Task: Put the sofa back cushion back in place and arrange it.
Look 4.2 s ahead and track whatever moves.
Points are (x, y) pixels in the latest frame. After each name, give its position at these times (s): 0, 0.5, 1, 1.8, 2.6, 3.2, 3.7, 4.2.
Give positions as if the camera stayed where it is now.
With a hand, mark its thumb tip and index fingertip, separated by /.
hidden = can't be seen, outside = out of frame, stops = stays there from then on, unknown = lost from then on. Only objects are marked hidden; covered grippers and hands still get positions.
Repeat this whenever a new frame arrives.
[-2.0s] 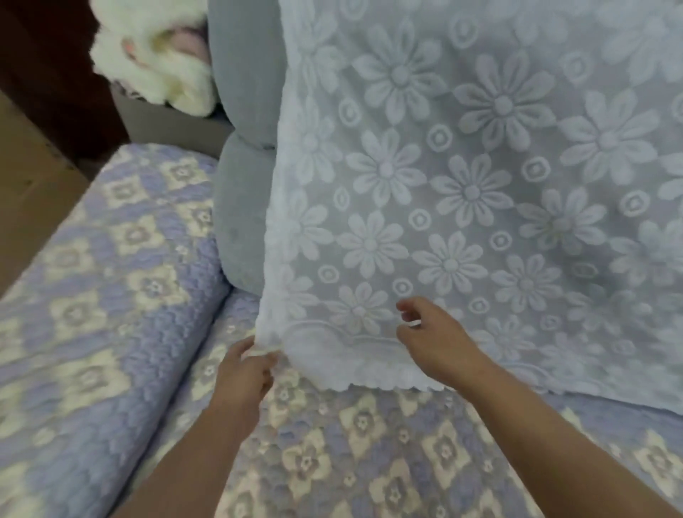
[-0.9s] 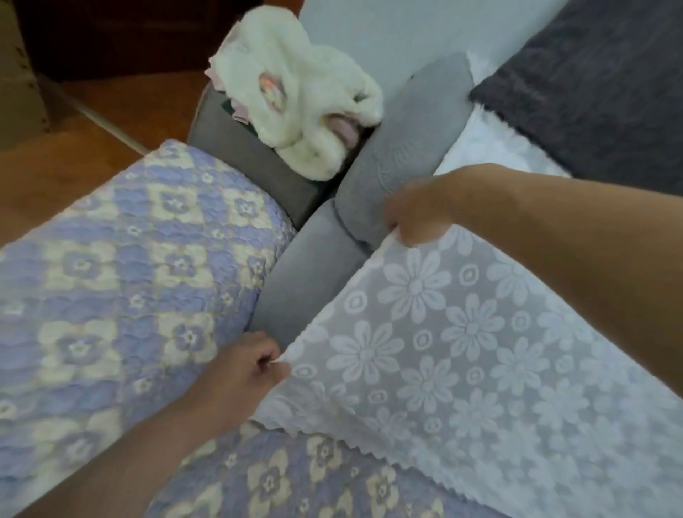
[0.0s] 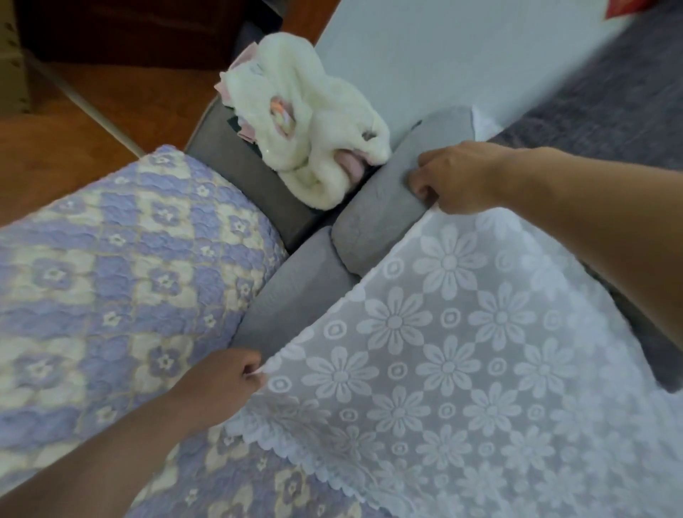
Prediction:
white daisy lace backrest cover: (470, 358) (476, 356) (469, 351) (463, 346) (463, 344) (420, 345) (356, 376) (363, 369)
left hand: (262, 371)/(237, 373) (265, 368)/(238, 367) (261, 362)/(238, 368) (263, 352)/(240, 359) (264, 344)/(246, 358) (274, 330)/(264, 331) (273, 353)/(260, 345) (220, 376)/(209, 377)
right hand: (445, 193)/(433, 199) (469, 195)/(473, 189) (431, 188)/(422, 188) (476, 128)/(468, 119) (369, 254)/(370, 246) (298, 434)/(293, 410) (212, 419)/(238, 387) (225, 430)/(241, 389)

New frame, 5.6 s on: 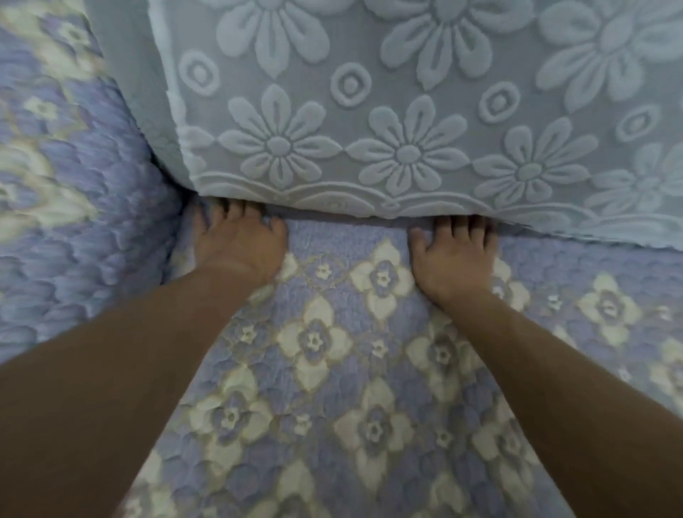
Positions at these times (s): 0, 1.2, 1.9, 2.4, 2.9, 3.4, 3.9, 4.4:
white daisy lace backrest cover: (427, 107) (456, 70) (622, 125) (681, 122) outside outside outside outside
left hand: (268, 221)/(247, 202) (269, 218)/(228, 202) (576, 244)/(537, 222) (626, 297)/(577, 259) outside/(659, 253) outside outside outside
right hand: (418, 231)/(445, 212) (426, 332)/(425, 291) (608, 306)/(596, 270) outside outside outside outside outside

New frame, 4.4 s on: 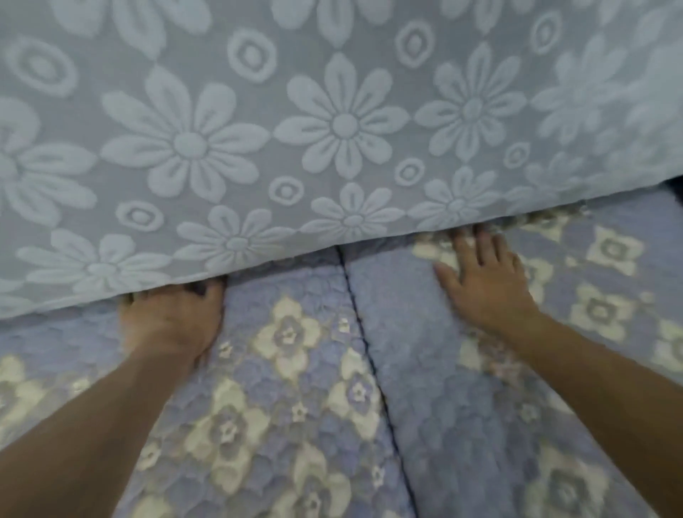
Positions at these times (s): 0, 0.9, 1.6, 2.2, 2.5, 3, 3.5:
white daisy lace backrest cover: (309, 128) (413, 124) (447, 129) (431, 126) (449, 126) (440, 104) (396, 83)
left hand: (212, 275)/(179, 246) (406, 248)/(385, 245) (469, 237)/(437, 229) (504, 224)/(484, 210) (523, 243)/(511, 220) (537, 248)/(533, 231) (390, 196)/(365, 204)
right hand: (432, 270)/(449, 238) (504, 256)/(508, 226) (575, 199)/(575, 175) (548, 214)/(540, 191) (532, 200)/(523, 172) (615, 135)/(643, 131) (533, 167)/(554, 160)

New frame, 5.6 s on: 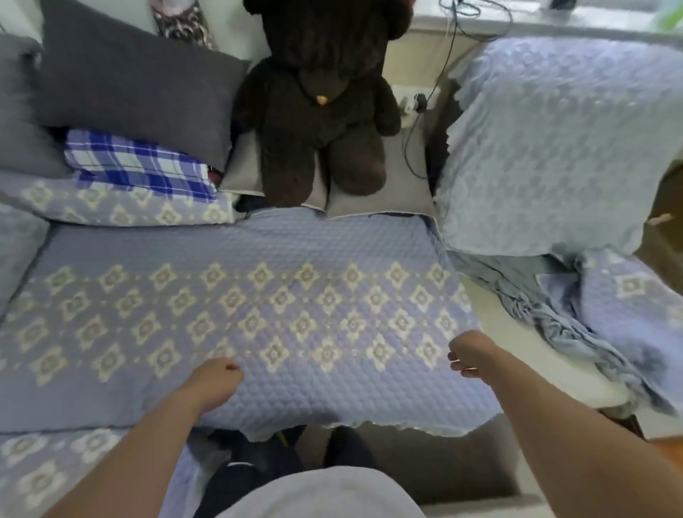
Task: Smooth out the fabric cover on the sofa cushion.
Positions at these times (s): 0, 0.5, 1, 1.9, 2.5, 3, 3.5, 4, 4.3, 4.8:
long purple quilted seat cover: (245, 320) (245, 320) (245, 320) (420, 302) (412, 310) (415, 307) (422, 306) (411, 299) (397, 283) (392, 270)
right hand: (453, 352)/(451, 352) (515, 399)/(510, 402) (506, 368)/(513, 370) (456, 360)/(467, 358) (465, 354)/(458, 367) (471, 370)/(464, 378) (471, 360)/(464, 367) (463, 369)/(455, 376) (466, 362)/(458, 367) (438, 245)/(439, 248)

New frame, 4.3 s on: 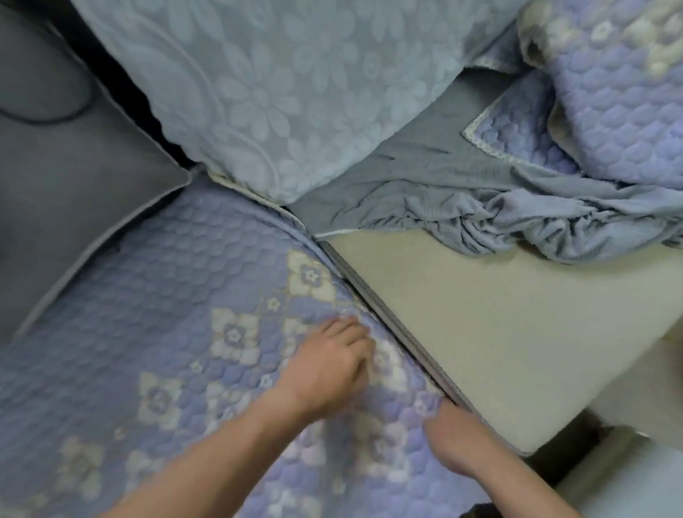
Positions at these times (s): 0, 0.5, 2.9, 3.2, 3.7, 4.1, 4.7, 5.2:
long purple quilted seat cover: (213, 374) (217, 326) (237, 281) (248, 310) (238, 329) (234, 366) (203, 400) (203, 400)
gray fitted cushion cover: (448, 192) (448, 192) (448, 192) (448, 192) (448, 192) (448, 192) (448, 192) (473, 221)
left hand: (369, 366)/(374, 354) (200, 270)/(187, 247) unknown
right hand: (429, 409)/(424, 410) (248, 214)/(260, 211) (230, 211)/(264, 215) (243, 204)/(268, 215) (248, 241)/(283, 228) (433, 400)/(441, 384) (583, 376)/(586, 395) (570, 304)/(562, 292)

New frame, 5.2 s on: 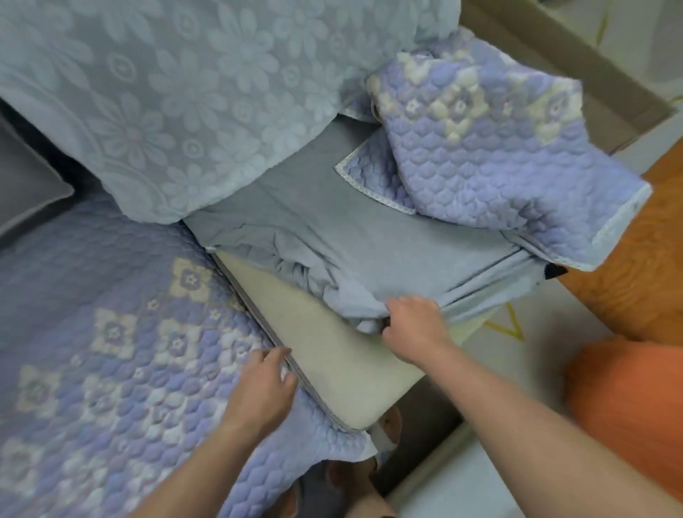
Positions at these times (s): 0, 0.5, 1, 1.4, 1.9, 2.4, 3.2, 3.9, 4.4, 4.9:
gray fitted cushion cover: (357, 246) (366, 263) (344, 295) (349, 311) (338, 303) (316, 308) (340, 333) (350, 288) (371, 283) (374, 274)
left hand: (288, 369)/(283, 347) (297, 290)/(323, 284) (279, 451)/(301, 435) (286, 469)/(299, 449) (274, 494)/(287, 487) outside outside unknown
right hand: (391, 320)/(392, 310) (409, 360)/(416, 369) (409, 413)/(385, 406) (378, 479)/(371, 447) (388, 493)/(376, 487) outside outside (383, 436)/(372, 437) (402, 419)/(412, 416) (306, 320)/(310, 308)

